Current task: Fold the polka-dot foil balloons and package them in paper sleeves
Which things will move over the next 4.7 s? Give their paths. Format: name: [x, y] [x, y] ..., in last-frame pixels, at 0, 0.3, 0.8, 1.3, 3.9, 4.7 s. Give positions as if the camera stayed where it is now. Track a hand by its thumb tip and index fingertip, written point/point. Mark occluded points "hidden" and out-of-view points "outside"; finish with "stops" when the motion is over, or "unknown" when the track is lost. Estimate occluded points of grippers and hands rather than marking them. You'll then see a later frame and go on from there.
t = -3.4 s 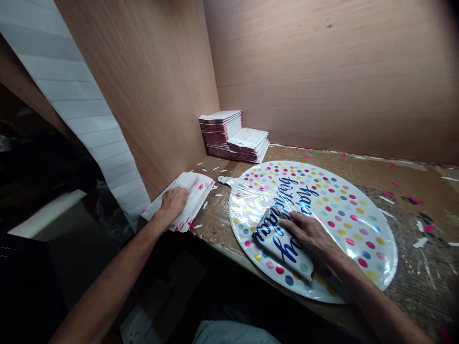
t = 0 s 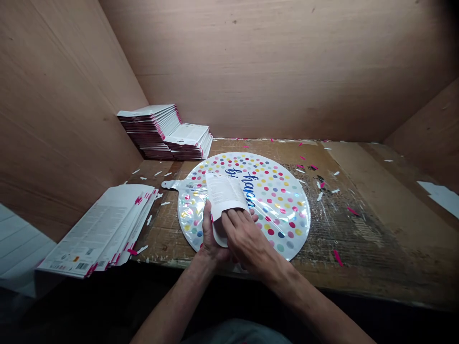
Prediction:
white paper sleeve: [224, 199] [245, 214] [261, 231] [262, 230] [187, 134] [187, 134]
polka-dot foil balloon: [252, 196] [252, 196] [252, 196] [252, 196] [252, 196] [247, 203]
left hand: [210, 202]/[246, 204] [227, 210]/[222, 218] [262, 238]/[263, 223] [264, 238]/[265, 222] [162, 152]/[156, 162] [178, 202]/[176, 212]
right hand: [229, 237]/[221, 219] [255, 269]/[245, 257] [271, 261]/[265, 260] [275, 290]/[289, 292] [212, 258]/[221, 257] [175, 190]/[181, 188]

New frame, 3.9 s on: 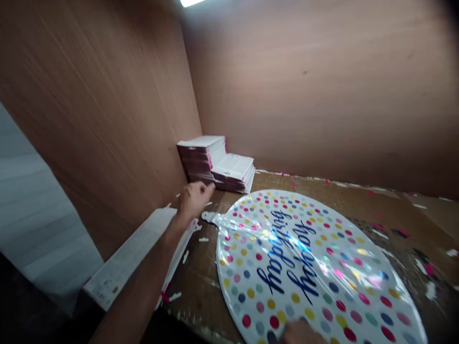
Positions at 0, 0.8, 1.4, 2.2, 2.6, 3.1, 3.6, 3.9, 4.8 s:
polka-dot foil balloon: [305, 263] [313, 274] [310, 278] [314, 270] [308, 278] [313, 273] [325, 273] [337, 284] [311, 277]
left hand: [215, 187]/[207, 196] [221, 246]/[218, 258] [231, 223]/[225, 215] [316, 270]/[278, 235] [311, 292]/[281, 250] [312, 330]/[291, 279] [288, 323]/[280, 328] [299, 323]/[276, 313] [286, 258]/[282, 238]
right hand: outside [218, 228]/[224, 225] [274, 217]/[274, 225] [334, 216]/[340, 232] [278, 186]/[286, 191] [309, 222]/[306, 207] [331, 286]/[323, 258] outside/[339, 314] [319, 269]/[311, 249]

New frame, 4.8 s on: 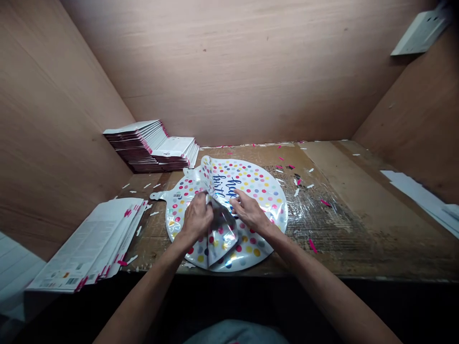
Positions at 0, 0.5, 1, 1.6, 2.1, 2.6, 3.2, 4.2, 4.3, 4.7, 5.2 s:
polka-dot foil balloon: [233, 210] [243, 210] [243, 207] [245, 199] [246, 178] [243, 181] [262, 185] [203, 214] [202, 215] [206, 208] [210, 204]
left hand: [210, 202]/[210, 192] [251, 206]/[248, 193] [226, 235]/[219, 245] [224, 197]/[230, 205] [215, 186]/[218, 190] [227, 186]/[223, 177] [226, 184]/[219, 176] [183, 230]/[173, 213] [195, 231]/[188, 210] [188, 220]/[192, 210] [193, 213]/[193, 202]
right hand: [231, 201]/[229, 192] [246, 213]/[240, 201] [248, 218]/[248, 200] [255, 227]/[243, 225] [266, 173]/[269, 181] [262, 183]/[268, 177] [265, 204]/[268, 211] [215, 209]/[225, 217] [216, 210]/[226, 218] [197, 228]/[197, 228] [219, 198]/[224, 206]

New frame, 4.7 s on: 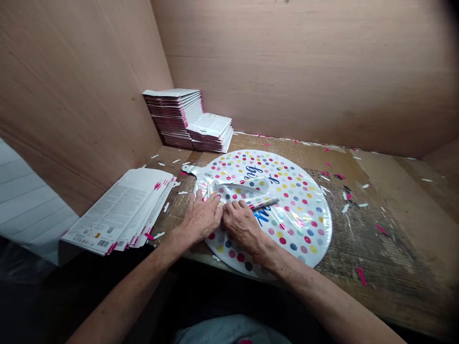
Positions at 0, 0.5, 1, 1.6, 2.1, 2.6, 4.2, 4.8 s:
polka-dot foil balloon: [240, 198] [244, 195] [235, 193] [251, 223] [275, 234] [268, 244] [247, 217] [255, 227]
white paper sleeve: [113, 208] [113, 208] [113, 208] [118, 209] [183, 186] [212, 197] [235, 181] [231, 187]
left hand: [220, 207]/[224, 196] [225, 200]/[225, 187] [222, 198]/[218, 193] [164, 191]/[157, 186] [186, 196]/[194, 193] [232, 212]/[219, 196] [234, 201]/[209, 180] [205, 193]/[222, 183]
right hand: [228, 217]/[226, 217] [257, 191]/[259, 200] [230, 181]/[236, 175] [248, 207]/[255, 208] [272, 215]/[274, 217] [262, 227]/[265, 231] [255, 203]/[259, 196] [271, 251]/[257, 226]

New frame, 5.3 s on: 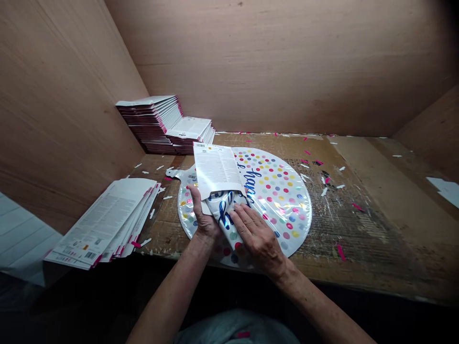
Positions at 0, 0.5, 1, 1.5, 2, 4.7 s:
white paper sleeve: [217, 173] [234, 193] [261, 221] [260, 223] [265, 225] [189, 127]
left hand: [190, 185]/[229, 175] [217, 198]/[238, 195] [259, 223]/[262, 212] [263, 231]/[268, 219] [267, 233]/[270, 222] [183, 207]/[182, 212]
right hand: [240, 231]/[228, 212] [230, 222]/[223, 211] [275, 249]/[266, 244] [266, 252]/[268, 253] [287, 297]/[292, 281] [168, 188]/[169, 191]

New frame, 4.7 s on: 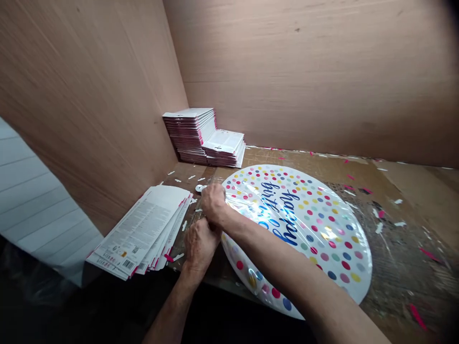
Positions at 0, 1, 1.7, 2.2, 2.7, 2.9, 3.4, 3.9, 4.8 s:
polka-dot foil balloon: [294, 227] [287, 233] [300, 231] [336, 242] [308, 201] [299, 188] [292, 189] [291, 188] [270, 255]
left hand: [217, 222]/[215, 227] [244, 218]/[237, 221] [275, 266]/[263, 274] [333, 243]/[314, 262] [278, 213]/[271, 219] [268, 199]/[264, 208] [278, 199]/[270, 185] [279, 198]/[263, 184] [252, 249]/[262, 240]
right hand: [202, 200]/[202, 202] [295, 195]/[299, 205] [304, 220]/[303, 208] [356, 295]/[366, 240] [317, 184]/[322, 195] [332, 166]/[328, 169] [334, 196]/[336, 189] [329, 204]/[313, 202] [308, 262]/[289, 247]

